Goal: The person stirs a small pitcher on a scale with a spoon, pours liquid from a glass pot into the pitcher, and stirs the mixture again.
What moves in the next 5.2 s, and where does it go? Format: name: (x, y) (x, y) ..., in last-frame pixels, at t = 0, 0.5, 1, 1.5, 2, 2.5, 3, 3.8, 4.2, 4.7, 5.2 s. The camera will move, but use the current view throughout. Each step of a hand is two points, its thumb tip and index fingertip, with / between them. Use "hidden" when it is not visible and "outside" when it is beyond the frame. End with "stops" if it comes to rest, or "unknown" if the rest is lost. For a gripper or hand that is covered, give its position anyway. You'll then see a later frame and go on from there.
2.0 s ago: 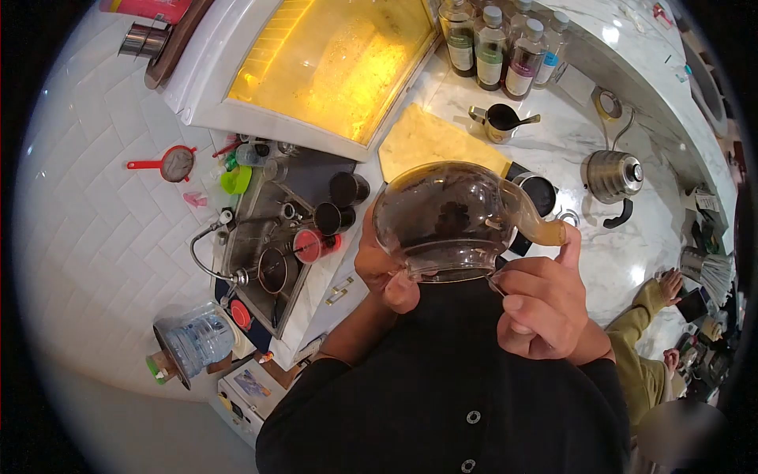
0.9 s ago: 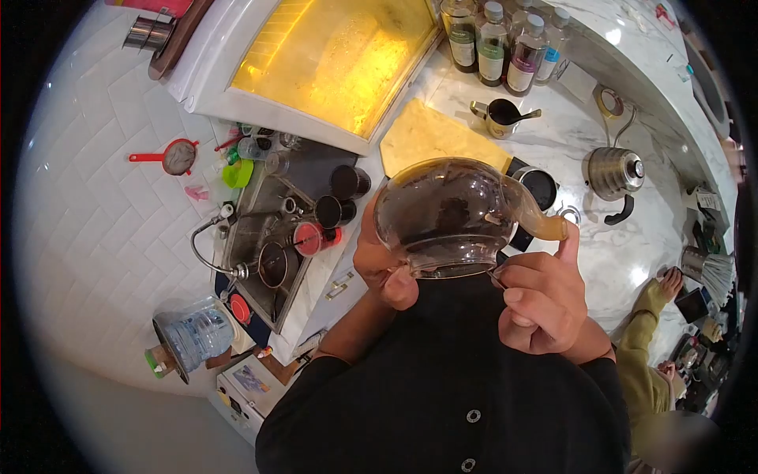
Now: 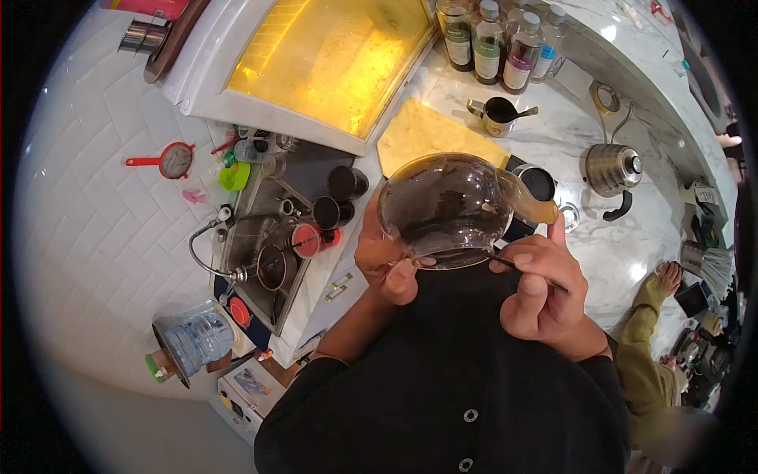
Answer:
glass teapot: (447, 210) (459, 191) (481, 163) (489, 153) (489, 167) (466, 200) (477, 198) (481, 192) (487, 188) (498, 172) (475, 155)
long metal spoon: (500, 261) (515, 224) (551, 185) (581, 186) (606, 213) (533, 255) (536, 246) (534, 240) (539, 225) (552, 197) (599, 190)
left hand: (405, 262)/(425, 254) (428, 240)/(444, 242) (450, 207)/(463, 220) (464, 190)/(475, 205) (459, 207)/(472, 217) (426, 246)/(439, 248) (426, 238)/(444, 226) (445, 232)/(449, 226) (455, 227)/(459, 226) (470, 213)/(477, 222) (449, 185)/(461, 201)
right hand: (522, 268)/(519, 258) (543, 231)/(545, 208) (590, 189)/(585, 171) (596, 198)/(598, 190) (630, 246)/(639, 226) (533, 276)/(553, 267) (533, 266)/(554, 265) (539, 254)/(552, 250) (555, 236)/(557, 225) (582, 201)/(578, 183) (622, 201)/(619, 187)

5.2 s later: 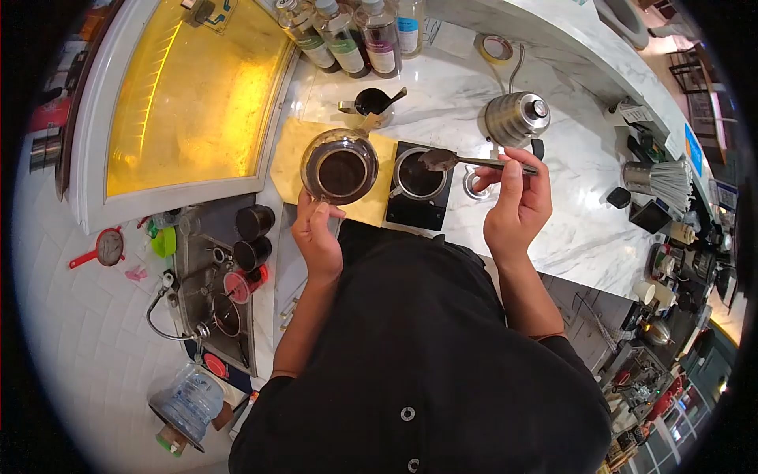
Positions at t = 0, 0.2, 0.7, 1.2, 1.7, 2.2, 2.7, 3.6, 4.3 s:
glass teapot: (340, 166) (343, 166) (349, 173) (345, 218) (345, 215) (350, 211) (367, 198) (359, 211) (354, 209)
long metal spoon: (477, 162) (463, 173) (454, 201) (382, 257) (384, 261) (392, 250) (415, 218) (409, 244) (398, 249)
left hand: (322, 206)/(340, 217) (325, 207)/(342, 217) (330, 220)/(346, 226) (315, 270)/(322, 266) (314, 266)/(317, 268) (322, 263)/(323, 263) (346, 251)/(357, 245) (332, 263)/(338, 242) (323, 260)/(333, 253)
right hand: (510, 165)/(504, 150) (481, 178)/(483, 163) (489, 215)/(488, 202) (408, 268)/(409, 268) (395, 275)/(397, 271) (409, 260)/(410, 261) (438, 217)/(429, 209) (427, 260)/(431, 256) (416, 261)/(415, 259)

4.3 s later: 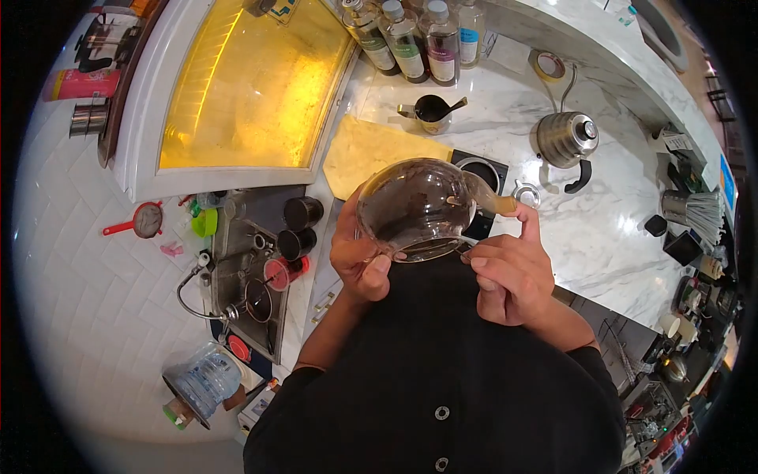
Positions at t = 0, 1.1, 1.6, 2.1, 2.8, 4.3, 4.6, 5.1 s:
glass teapot: (417, 210) (413, 205) (412, 201) (418, 188) (401, 168) (370, 156) (363, 122) (374, 109)
long metal spoon: (462, 251) (463, 240) (453, 245) (469, 206) (532, 182) (377, 141) (367, 111) (382, 99)
left hand: (382, 255)/(390, 250) (376, 252)/(395, 254) (382, 250)/(399, 249) (389, 241)/(408, 240) (381, 201)/(394, 216) (351, 178)/(363, 188) (350, 140)/(362, 148) (362, 123)/(371, 129)
right hand: (476, 264)/(479, 261) (470, 251)/(475, 238) (460, 255)/(463, 243) (502, 200)/(496, 184) (560, 184)/(554, 173) (471, 205)/(482, 181) (512, 164)/(515, 151) (487, 109)/(485, 109)

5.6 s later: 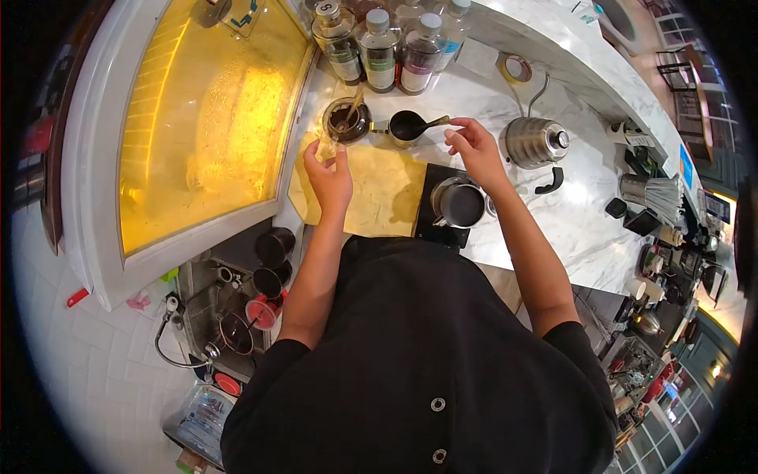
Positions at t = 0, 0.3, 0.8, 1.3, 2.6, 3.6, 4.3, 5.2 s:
small metal stirring spoon: (434, 123) (435, 122) (429, 124) (437, 122) (485, 217) (478, 226) (486, 224) (489, 225)
left hand: (342, 147)/(320, 142) (361, 144)/(336, 126) (389, 144)/(381, 124) (391, 164)/(379, 139) (441, 226)/(432, 217) (444, 226)/(437, 223) (440, 222)/(438, 220) (438, 220)/(435, 219)
right hand: (448, 133)/(449, 126) (432, 129)/(432, 121) (437, 124)/(430, 121) (448, 129)/(441, 120) (491, 225)/(493, 220) (480, 245)/(480, 237) (495, 247)/(492, 240) (501, 246)/(497, 239)

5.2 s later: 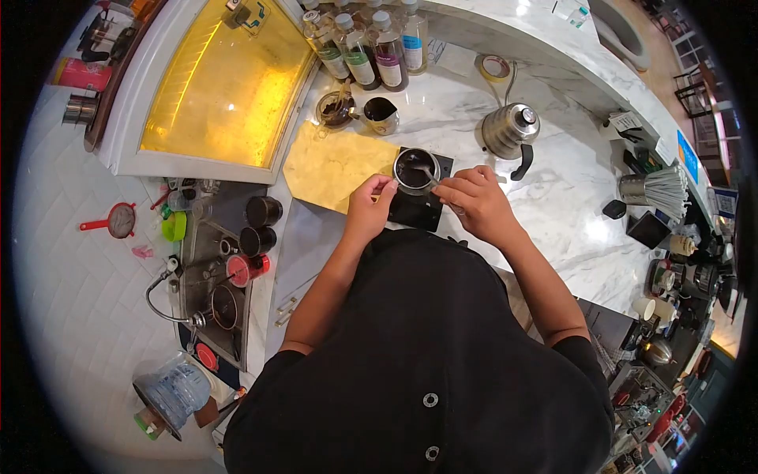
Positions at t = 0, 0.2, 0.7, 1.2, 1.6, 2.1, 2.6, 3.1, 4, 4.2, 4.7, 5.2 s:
small metal stirring spoon: (428, 174) (422, 176) (422, 174) (424, 176) (426, 184) (417, 184) (411, 187) (406, 194) (413, 187) stops
right hand: (448, 203)/(437, 189) (440, 204)/(430, 190) (439, 201)/(431, 189) (439, 205)/(434, 192) (438, 210)/(435, 200) (422, 215)/(419, 202) (410, 216)/(410, 206) (404, 216)/(402, 206) (420, 207)/(416, 197) stops

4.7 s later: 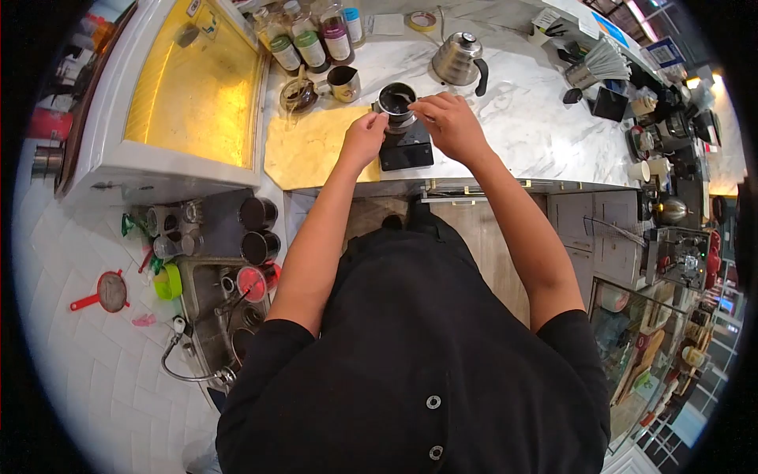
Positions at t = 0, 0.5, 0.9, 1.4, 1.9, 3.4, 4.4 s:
right hand: (418, 118)/(412, 109) (417, 120)/(410, 110) (415, 121)/(411, 111) (414, 118)/(410, 109) (416, 108)/(408, 101) (419, 96)/(410, 92) (425, 102)/(414, 97)

